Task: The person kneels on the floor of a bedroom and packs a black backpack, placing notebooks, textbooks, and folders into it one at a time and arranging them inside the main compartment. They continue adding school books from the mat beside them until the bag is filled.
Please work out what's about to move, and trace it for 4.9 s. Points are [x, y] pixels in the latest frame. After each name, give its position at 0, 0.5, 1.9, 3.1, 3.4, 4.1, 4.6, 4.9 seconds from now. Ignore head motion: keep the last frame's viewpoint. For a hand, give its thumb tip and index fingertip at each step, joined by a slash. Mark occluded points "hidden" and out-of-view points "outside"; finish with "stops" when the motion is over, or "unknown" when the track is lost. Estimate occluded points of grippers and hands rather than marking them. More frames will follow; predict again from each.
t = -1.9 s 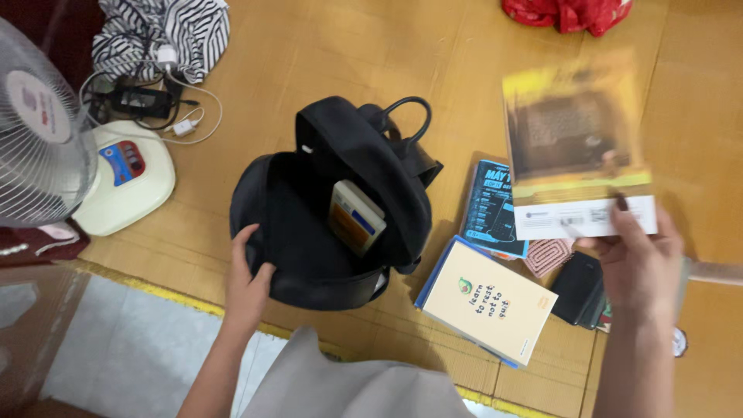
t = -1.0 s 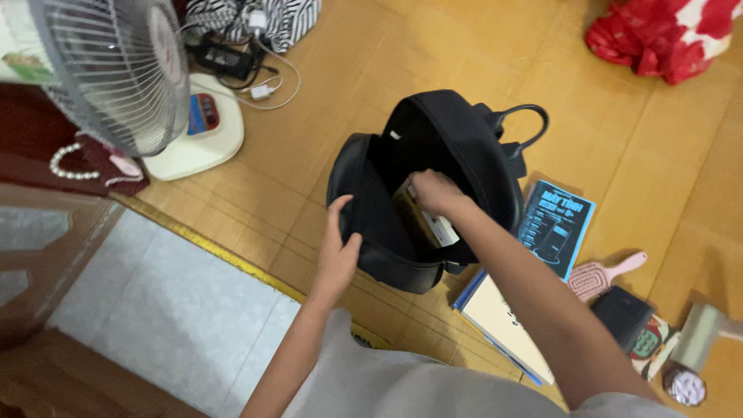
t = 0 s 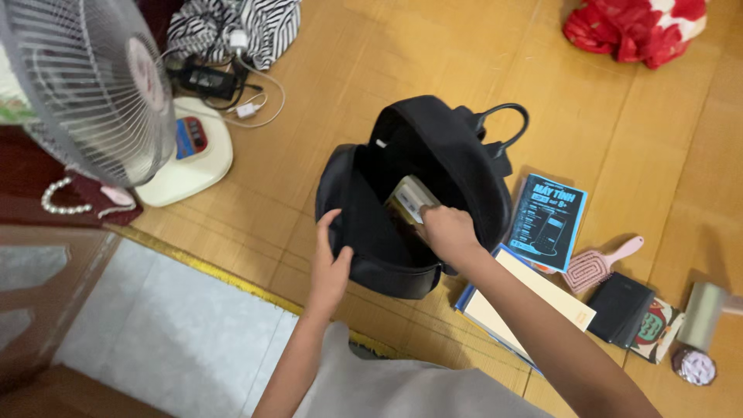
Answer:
black backpack: [412, 197] [396, 204] [379, 210] [404, 203] [410, 202] [411, 203] [403, 204] [390, 206]
light blue calculator guide book: [546, 222] [546, 222] [540, 226] [450, 200] [418, 222] [406, 217] [412, 214] [412, 214]
left hand: [347, 251]/[337, 211] [332, 256]/[323, 216] [318, 260]/[307, 222] [344, 252]/[334, 210] [346, 252]/[334, 211] [345, 255]/[335, 214] [338, 258]/[328, 218] [327, 260]/[319, 220]
right hand: [419, 229]/[428, 221] [589, 194]/[580, 197] [506, 249]/[529, 236] [483, 195]/[466, 166] [426, 201]/[411, 188] [431, 225]/[424, 221] [530, 152]/[526, 135] [616, 188]/[611, 179]

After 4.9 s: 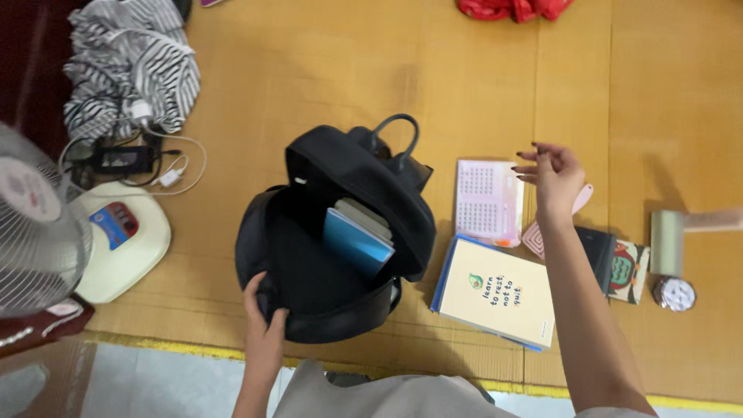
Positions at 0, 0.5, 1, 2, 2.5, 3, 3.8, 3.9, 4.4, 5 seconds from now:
black backpack: [332, 236] [313, 249] [300, 258] [327, 235] [332, 250] [345, 226] [347, 225] [347, 226] [344, 229] [327, 236]
pink plastic folder with character chart: [488, 201] [488, 201] [494, 191] [573, 76] [359, 215] [355, 240] [359, 249] [358, 249] [348, 245] [352, 242]
left hand: [283, 310]/[263, 273] [261, 323]/[242, 284] [247, 331]/[226, 289] [276, 308]/[258, 273] [290, 298]/[269, 264] [295, 300]/[273, 264] [295, 301]/[273, 265] [296, 301]/[273, 265] [291, 302]/[271, 267] [275, 311]/[256, 275]
right hand: [543, 152]/[537, 143] [504, 233]/[517, 237] [472, 235]/[519, 240] [638, 93]/[640, 94] [423, 140]/[419, 128] [336, 203]/[340, 198] [388, 237]/[383, 234] [384, 236]/[378, 237] [360, 233]/[356, 218] [570, 131]/[560, 125]

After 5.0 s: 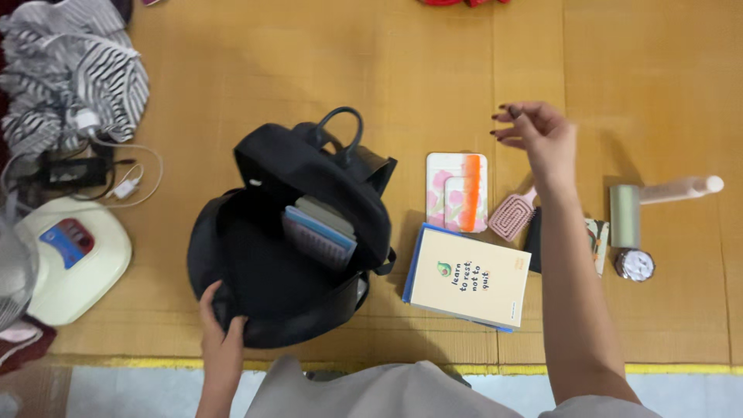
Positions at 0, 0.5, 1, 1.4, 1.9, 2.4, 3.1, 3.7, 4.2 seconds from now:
black backpack: [290, 237] [276, 250] [267, 259] [272, 257] [280, 241] [284, 232] [283, 228] stops
cream 'learn to rest' notebook: [470, 276] [470, 276] [470, 276] [470, 276] [467, 279] [465, 285] [462, 279] [464, 279] [468, 261]
left hand: [241, 317]/[218, 283] [225, 335]/[201, 299] [214, 347]/[189, 305] [219, 344]/[194, 304] [227, 326]/[204, 292] [233, 315]/[208, 282] [232, 310]/[208, 276] [236, 304]/[215, 270] [237, 304]/[216, 270]
right hand: [519, 114]/[509, 109] [467, 210]/[478, 212] [461, 218]/[482, 219] [481, 222]/[494, 215] [493, 274]/[529, 247] [486, 284]/[544, 283] [482, 316]/[502, 332] [493, 320]/[493, 324] [511, 282]/[510, 281]

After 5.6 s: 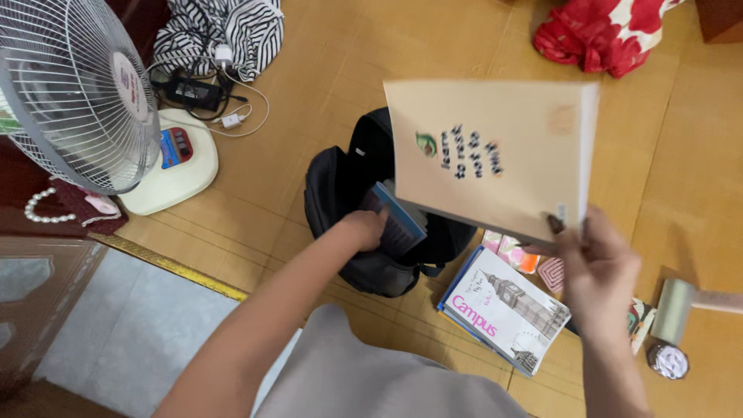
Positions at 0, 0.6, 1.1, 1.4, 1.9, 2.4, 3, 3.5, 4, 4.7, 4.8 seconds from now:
black backpack: [377, 203] [382, 207] [377, 213] [375, 216] [377, 218] [377, 218] [377, 218] [377, 218] [377, 219] [367, 210] [363, 208]
cream 'learn to rest' notebook: [488, 157] [410, 188] [352, 211] [361, 226] [376, 225] [365, 241] [365, 241] [382, 231] [369, 228] stops
left hand: [377, 238]/[390, 201] [391, 253]/[394, 229] [366, 273]/[368, 250] [359, 281]/[358, 275] [396, 251]/[366, 250] [368, 222]/[355, 211] [374, 241]/[377, 216] [380, 214]/[375, 205] [366, 273]/[365, 250] [358, 264]/[355, 259] [353, 264]/[351, 261]
right hand: [564, 229]/[557, 208] [474, 220]/[465, 194] [393, 253]/[382, 228] [389, 258]/[383, 245] [394, 202]/[403, 174] [363, 243]/[383, 203] [369, 235]/[395, 200] [379, 225]/[394, 187] [389, 237]/[385, 200] [373, 269]/[379, 222] [393, 295]/[390, 264]

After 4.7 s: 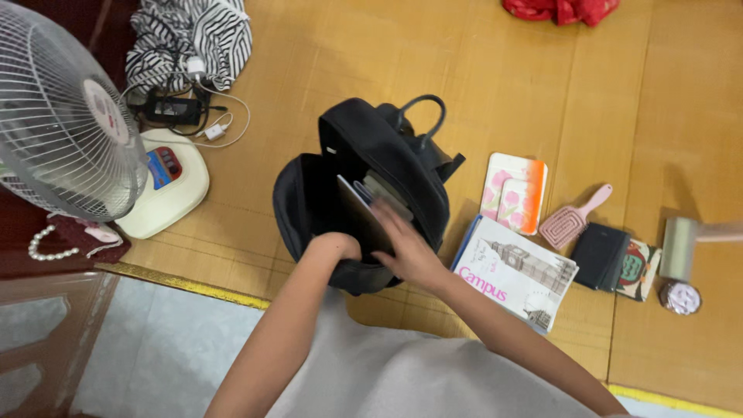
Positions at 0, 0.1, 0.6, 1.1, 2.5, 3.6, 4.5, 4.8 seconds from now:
Campus notebook with Big Ben cover: [514, 273] [514, 273] [507, 270] [504, 268] [548, 239] [390, 213] [369, 209] [370, 214]
left hand: [361, 252]/[358, 248] [357, 253]/[354, 250] [328, 251]/[320, 267] [321, 245]/[311, 264] [339, 246]/[332, 257] [360, 261]/[352, 273] [356, 263]/[349, 276] [354, 264]/[347, 277]
right hand: [375, 254]/[373, 207] [398, 275]/[391, 246] [537, 299]/[565, 316] [515, 303]/[562, 316] [587, 256]/[582, 248] [383, 167]/[375, 154] [401, 229]/[396, 225] [406, 237]/[402, 214]

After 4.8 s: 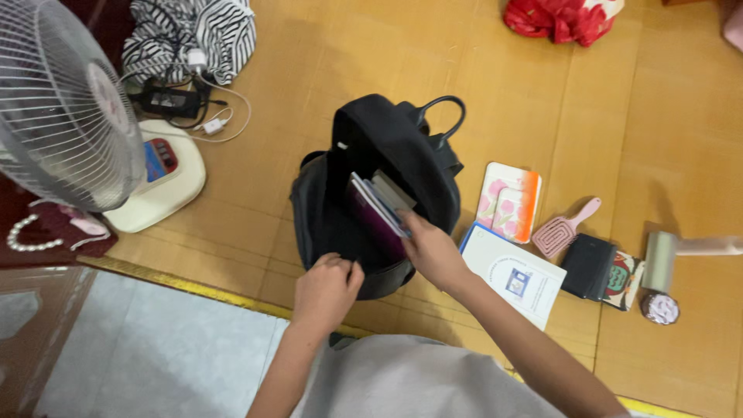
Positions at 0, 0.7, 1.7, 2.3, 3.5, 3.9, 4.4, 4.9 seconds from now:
black backpack: [376, 199] [361, 201] [352, 199] [354, 196] [374, 200] [381, 198] stops
white notebook with blue picture: [512, 275] [512, 275] [506, 277] [511, 273] [447, 239] [397, 226] [360, 206] [369, 211]
left hand: [357, 265]/[348, 278] [337, 264]/[328, 270] [321, 265]/[322, 268] [320, 264]/[321, 268] [345, 259]/[342, 273] [350, 259]/[347, 276] [367, 267]/[354, 275] [373, 248]/[372, 238]
right hand: [408, 240]/[405, 217] [484, 314]/[519, 270] [491, 319]/[507, 290] [520, 320]/[512, 302] [501, 203]/[480, 178] [398, 181]/[393, 177] [379, 217]/[383, 199] [404, 238]/[404, 229]

